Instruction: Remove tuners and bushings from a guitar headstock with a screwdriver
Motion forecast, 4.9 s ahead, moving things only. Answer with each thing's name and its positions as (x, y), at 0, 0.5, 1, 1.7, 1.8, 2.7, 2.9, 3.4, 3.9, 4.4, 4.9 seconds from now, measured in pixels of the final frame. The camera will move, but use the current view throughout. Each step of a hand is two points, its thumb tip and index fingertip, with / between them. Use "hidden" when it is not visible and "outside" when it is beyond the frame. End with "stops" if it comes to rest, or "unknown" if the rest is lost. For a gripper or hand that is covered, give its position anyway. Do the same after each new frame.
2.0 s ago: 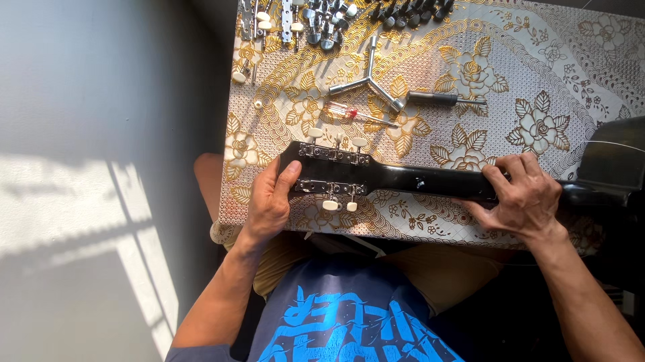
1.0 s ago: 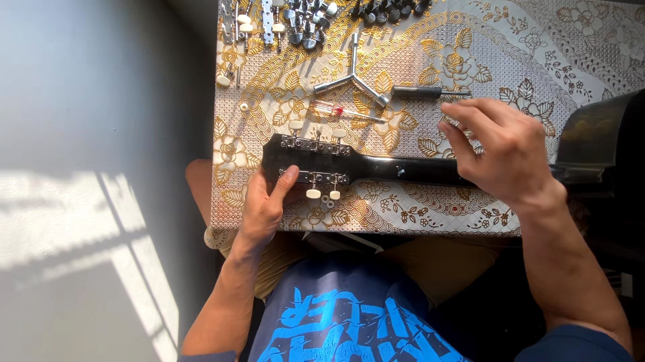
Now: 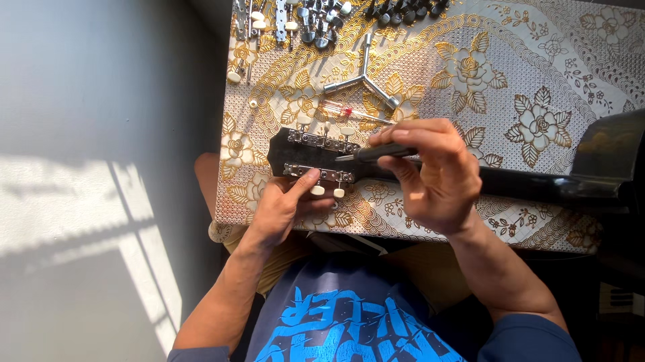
black-handled screwdriver: (377, 152) (349, 174) (342, 173) (337, 172) (334, 172) (324, 176) (326, 173) (328, 173) (334, 176) (341, 172) (335, 175)
black guitar: (484, 181) (452, 180) (447, 179) (446, 177) (443, 176) (437, 174) (438, 175) (438, 174) (447, 176) (454, 178) (454, 180)
left hand: (317, 171)/(328, 176) (317, 169)/(330, 186) (316, 169)/(327, 184) (320, 165)/(329, 176) (321, 162)/(327, 180) (313, 164)/(322, 174) (313, 163)/(325, 172) (312, 159)/(323, 172) (326, 175)/(323, 169) stops
right hand: (385, 158)/(400, 141) (346, 182)/(355, 162) (340, 182)/(353, 161) (333, 180)/(344, 158) (329, 178)/(338, 162) (315, 184)/(325, 163) (328, 188)/(335, 175) (331, 184)/(334, 174) (333, 186)/(344, 174) (335, 182)/(350, 167) (336, 189)/(345, 173)

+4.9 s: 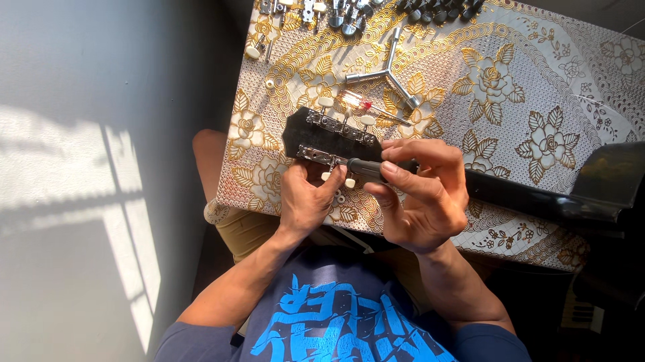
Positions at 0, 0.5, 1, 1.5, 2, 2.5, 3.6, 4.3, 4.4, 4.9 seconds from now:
right hand: (371, 182)/(384, 167) (371, 180)/(384, 167) (372, 180)/(382, 167) (371, 181)/(383, 163) (374, 178)/(387, 163) (371, 177)/(385, 167) (375, 172)/(384, 162) (372, 175)/(385, 162) (371, 172)/(385, 164) (370, 168)/(385, 160)

